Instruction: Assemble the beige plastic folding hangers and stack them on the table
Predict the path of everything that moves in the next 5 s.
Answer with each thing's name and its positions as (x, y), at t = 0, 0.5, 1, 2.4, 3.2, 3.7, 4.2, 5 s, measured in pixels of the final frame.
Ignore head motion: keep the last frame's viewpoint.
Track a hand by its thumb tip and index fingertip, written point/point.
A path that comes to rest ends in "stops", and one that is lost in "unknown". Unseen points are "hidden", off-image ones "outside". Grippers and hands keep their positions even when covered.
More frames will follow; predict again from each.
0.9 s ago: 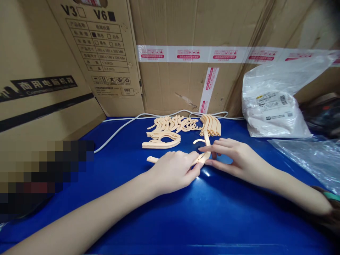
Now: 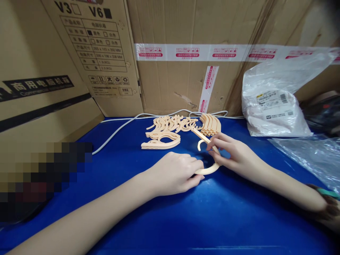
beige folding hanger with hook: (207, 157) (205, 158) (206, 158) (207, 158) (209, 155) (211, 155) (213, 153) (216, 150)
small curved beige hanger extension: hidden hidden hidden (175, 116) (182, 146) (179, 150) (184, 152) (186, 157)
left hand: (201, 175)/(194, 176) (201, 171)/(198, 173) (195, 139)/(190, 140) (176, 127)/(182, 120) (190, 148)/(177, 156) (190, 151)/(180, 156) (191, 153)/(184, 161) (192, 158)/(184, 167)
right hand: (213, 153)/(209, 153) (214, 155)/(206, 155) (214, 155)/(206, 156) (216, 153)/(209, 156) (203, 174)/(206, 175) (208, 170)/(204, 169) (206, 167)/(200, 164) (207, 165)/(203, 162)

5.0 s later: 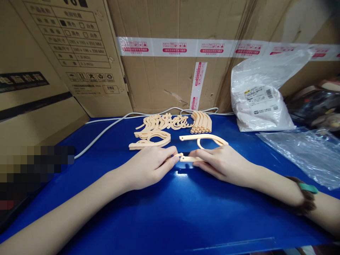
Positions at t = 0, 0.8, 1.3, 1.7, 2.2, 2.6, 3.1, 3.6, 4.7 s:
small curved beige hanger extension: (173, 157) (174, 161) (174, 163) (173, 164) (172, 165) (173, 167) (173, 167) (172, 166) (170, 161)
left hand: (179, 157)/(172, 167) (181, 164)/(170, 167) (182, 164)/(170, 164) (181, 162)/(169, 166) (178, 163)/(166, 170) (175, 168)/(167, 172) (177, 167)/(168, 172) (176, 165)/(167, 171) (177, 159)/(163, 165)
right hand: (196, 163)/(192, 160) (194, 166)/(190, 163) (194, 166)/(188, 164) (195, 166)/(189, 163) (194, 166)/(189, 163) (195, 168)/(186, 162) (195, 168)/(186, 163) (195, 168)/(186, 160) (202, 145)/(198, 147)

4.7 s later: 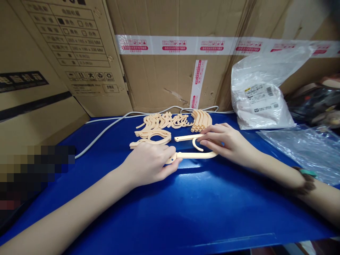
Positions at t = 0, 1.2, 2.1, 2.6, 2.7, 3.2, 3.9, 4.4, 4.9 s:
beige folding hanger with hook: (201, 145) (202, 150) (202, 151) (201, 150) (202, 150) (201, 150) (197, 157) (187, 168) (176, 175)
small curved beige hanger extension: (171, 159) (176, 171) (184, 157) (185, 158) (186, 159) (188, 164) (185, 157) (179, 158) (177, 160)
left hand: (177, 158)/(164, 163) (171, 174)/(171, 176) (178, 168)/(179, 168) (180, 173)/(179, 168) (181, 173)/(179, 169) (176, 172)/(186, 166) (173, 154)/(176, 156) (182, 161)/(175, 157) (178, 162)/(177, 158)
right hand: (203, 143)/(199, 145) (205, 142)/(198, 143) (203, 143)/(198, 142) (203, 143)/(199, 141) (203, 143)/(199, 141) (202, 144)/(198, 142) (202, 156)/(196, 155) (201, 171)/(195, 172) (195, 177)/(189, 174)

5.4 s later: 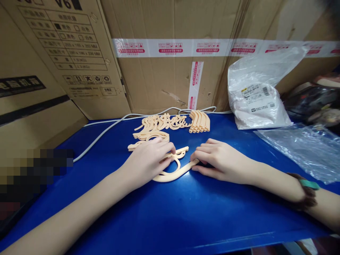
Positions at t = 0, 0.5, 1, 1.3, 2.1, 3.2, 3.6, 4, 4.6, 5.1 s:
beige folding hanger with hook: (171, 166) (170, 166) (170, 165) (170, 165) (172, 164) (171, 166) (173, 165) (174, 162) (174, 156) (174, 158)
small curved beige hanger extension: hidden hidden (146, 122) (147, 119) (191, 149) (203, 155) (203, 144) (201, 143) (205, 149) (205, 152)
left hand: (173, 156)/(173, 156) (165, 134)/(162, 137) (157, 125)/(148, 130) (153, 123)/(148, 127) (191, 162)/(185, 170) (171, 155)/(171, 156) (189, 171)/(184, 160) (187, 170)/(186, 172) (187, 158)/(187, 161) (188, 163)/(190, 161)
right hand: (194, 168)/(193, 166) (196, 166)/(194, 163) (197, 163)/(193, 162) (198, 163)/(195, 162) (199, 155)/(184, 145) (198, 152)/(197, 153) (201, 139)/(198, 139) (200, 146)/(197, 148) (199, 154)/(201, 161) (202, 157)/(198, 158)

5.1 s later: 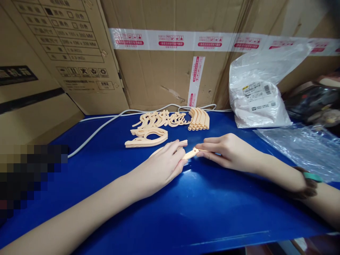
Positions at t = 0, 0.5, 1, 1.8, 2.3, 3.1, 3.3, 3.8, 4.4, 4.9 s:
small curved beige hanger extension: (204, 150) (204, 150) (204, 152) (206, 156) (207, 159) (205, 152) (206, 151) (205, 151) (204, 154) (207, 158)
right hand: (200, 155)/(196, 155) (199, 155)/(193, 157) (199, 157)/(192, 156) (200, 160)/(206, 161) (198, 163)/(209, 162) (193, 161)/(212, 161) (194, 159)/(211, 161) (192, 156)/(211, 160) (194, 158)/(206, 163) (196, 163)/(207, 162)

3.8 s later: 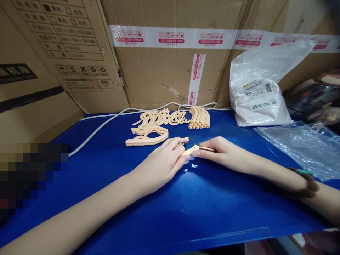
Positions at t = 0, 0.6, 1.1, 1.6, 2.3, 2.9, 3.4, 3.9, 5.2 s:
beige folding hanger with hook: (171, 152) (172, 154) (172, 156) (173, 157) (178, 157) (177, 159) (177, 160) (179, 156) (196, 158)
small curved beige hanger extension: (206, 149) (205, 152) (207, 156) (209, 158) (212, 162) (199, 159) (192, 174) (192, 161) (186, 156)
left hand: (189, 156)/(191, 153) (190, 158)/(191, 157) (190, 161)/(194, 158) (191, 164)/(191, 164) (183, 157)/(186, 147) (183, 156)/(184, 145) (183, 157)/(186, 147) (186, 160)/(188, 150) (186, 166)/(193, 144)
right hand: (193, 154)/(212, 157) (195, 156)/(207, 161) (196, 161)/(208, 160) (196, 162)/(211, 163) (204, 182)/(211, 171) (202, 188)/(201, 167) (202, 192)/(190, 175) (204, 168)/(194, 158) (201, 146)/(196, 146)

